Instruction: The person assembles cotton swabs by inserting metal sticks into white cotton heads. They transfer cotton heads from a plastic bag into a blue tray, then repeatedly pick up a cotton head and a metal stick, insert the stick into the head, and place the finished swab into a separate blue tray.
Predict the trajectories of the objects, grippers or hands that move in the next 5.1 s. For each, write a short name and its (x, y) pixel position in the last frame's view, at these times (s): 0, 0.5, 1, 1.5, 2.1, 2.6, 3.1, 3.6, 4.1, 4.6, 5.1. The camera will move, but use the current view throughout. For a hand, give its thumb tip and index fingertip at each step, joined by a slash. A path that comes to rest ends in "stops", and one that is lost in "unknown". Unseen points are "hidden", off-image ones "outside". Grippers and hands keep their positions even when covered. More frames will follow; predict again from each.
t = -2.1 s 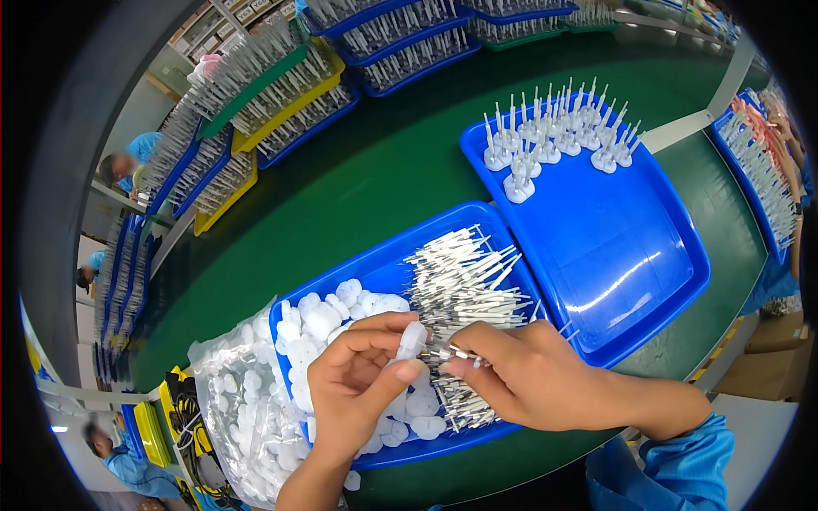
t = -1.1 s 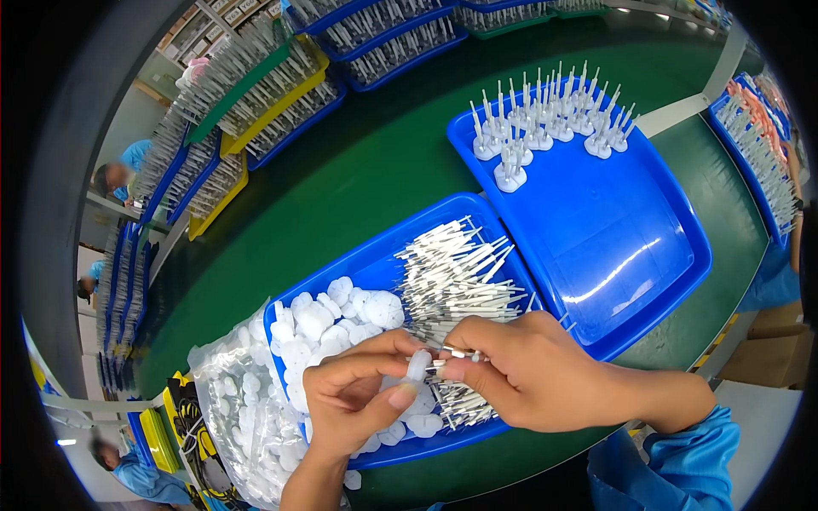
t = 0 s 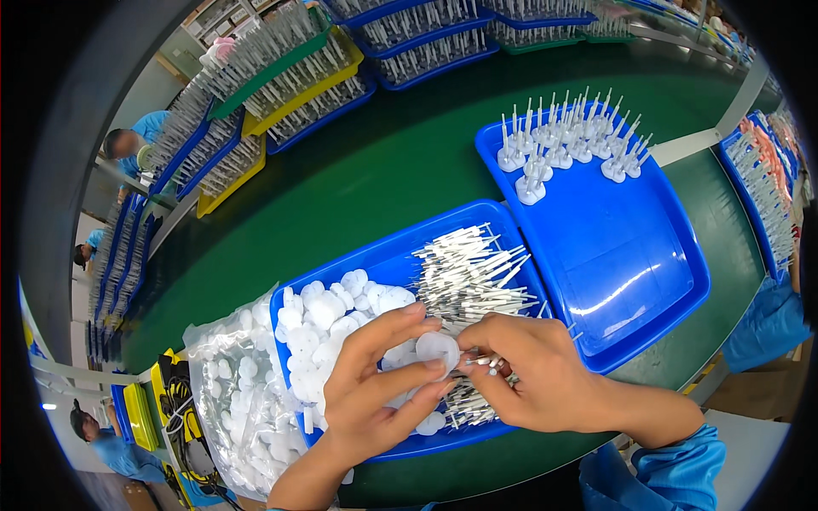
white round plastic head: (437, 351) (439, 359) (422, 328) (426, 336) (432, 353) (444, 355) (432, 355) (437, 355) (444, 362) (416, 326) (423, 337)
bunch of white metal-tipped sticks: (486, 364) (493, 368) (478, 340) (477, 343) (475, 363) (475, 368) (476, 361) (499, 377) (505, 377) (453, 341) (461, 341)
left hand: (448, 385)/(439, 359) (450, 386)/(446, 346) (401, 337)/(411, 318) (401, 351)/(407, 337) (428, 384)/(422, 354) (432, 384)/(435, 355) (439, 383)/(425, 340) (441, 384)/(442, 364) (445, 380)/(447, 348) (401, 337)/(405, 319) (412, 360)/(412, 339)
right hand: (470, 369)/(464, 345) (473, 368)/(467, 355) (470, 356)/(469, 334) (473, 351)/(473, 339) (463, 372)/(469, 351) (474, 362)/(476, 348) (460, 361)/(465, 341) (470, 368)/(466, 356) (469, 369)/(465, 357) (472, 354)/(461, 338) (475, 348)/(473, 339)

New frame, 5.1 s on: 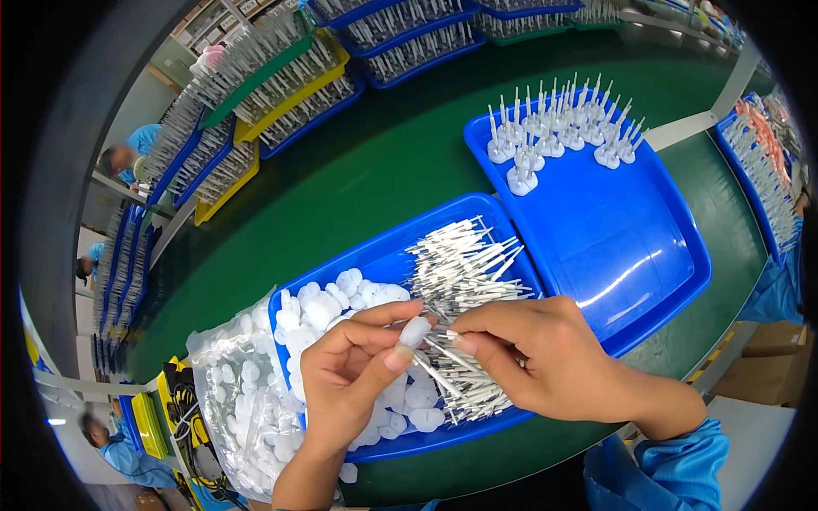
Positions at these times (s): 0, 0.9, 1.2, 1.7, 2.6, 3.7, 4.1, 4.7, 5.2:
white round plastic head: (413, 335) (431, 358) (436, 356) (427, 357) (434, 330) (584, 159) stops
white round plastic head: hidden hidden hidden hidden hidden (391, 305) (391, 301) (421, 328) (428, 338)
bunch of white metal-tipped sticks: (454, 337) (450, 356) (452, 355) hidden hidden hidden hidden hidden hidden
bunch of white metal-tipped sticks: hidden hidden hidden hidden hidden hidden (497, 275) (476, 327) (470, 341)
left hand: (406, 358)/(405, 336) (423, 388)/(425, 359) (429, 385)/(429, 353) (436, 383)/(422, 357) (410, 362)/(415, 344) (381, 332)/(375, 307) (373, 314)/(380, 294) (400, 340)/(404, 337) (431, 372)/(419, 338)
right hand: (468, 344)/(466, 335) (461, 362)/(475, 351) (458, 362)/(469, 350) (459, 363)/(458, 350) (464, 348)/(461, 328) (497, 263)/(486, 258) (527, 293)/(510, 273) (477, 338)/(470, 321) (469, 356)/(466, 330)

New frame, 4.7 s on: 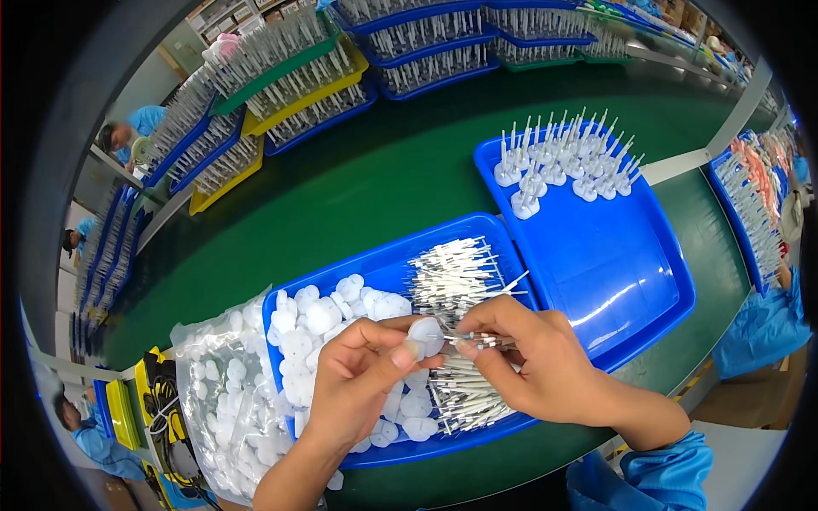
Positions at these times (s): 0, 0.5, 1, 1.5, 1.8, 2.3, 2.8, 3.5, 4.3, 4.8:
white round plastic head: (424, 337) (431, 348) (431, 358) (440, 361) (435, 356) (439, 362) (437, 362) (418, 333) (419, 341) (424, 353)
bunch of white metal-tipped sticks: (478, 340) (472, 352) (480, 351) (467, 368) (478, 362) (494, 374) (493, 376) (473, 341) (467, 341) (459, 350)
left hand: (403, 348)/(407, 346) (432, 381)/(424, 347) (422, 381)/(425, 355) (431, 387)/(437, 357) (435, 388)/(426, 348) (445, 393)/(435, 351) (447, 393)/(441, 357) (401, 344)/(410, 321) (413, 368)/(402, 342) (427, 377)/(418, 347)
right hand: (478, 350)/(472, 333) (469, 367)/(469, 342) (461, 369)/(467, 361) (480, 370)/(469, 351) (470, 364)/(460, 345) (472, 370)/(467, 351) (467, 372)/(464, 354) (470, 358)/(473, 343) (461, 358)/(477, 347) (458, 368)/(470, 352)

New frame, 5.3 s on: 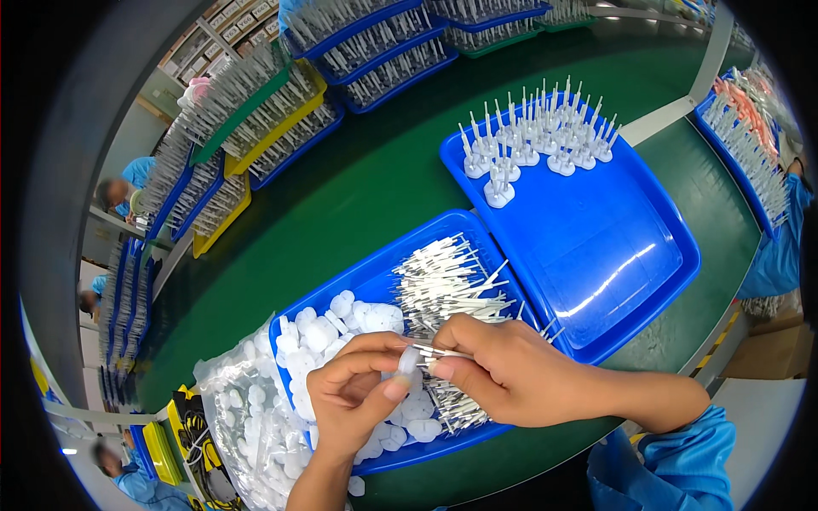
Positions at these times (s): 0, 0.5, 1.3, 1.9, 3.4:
white round plastic head: (408, 363) (421, 364) (412, 358) (417, 363) (373, 355)
bunch of white metal-tipped sticks: (441, 354) (440, 361) (469, 373) (479, 395) (466, 310)
left hand: (404, 387)/(399, 362) (416, 389)/(412, 361) (423, 381)/(398, 346) (426, 386)/(415, 355) (351, 344)/(360, 326)
right hand: (439, 375)/(453, 358) (443, 371)/(459, 359) (449, 370)/(444, 348) (445, 370)/(450, 362) (462, 329)/(453, 321)

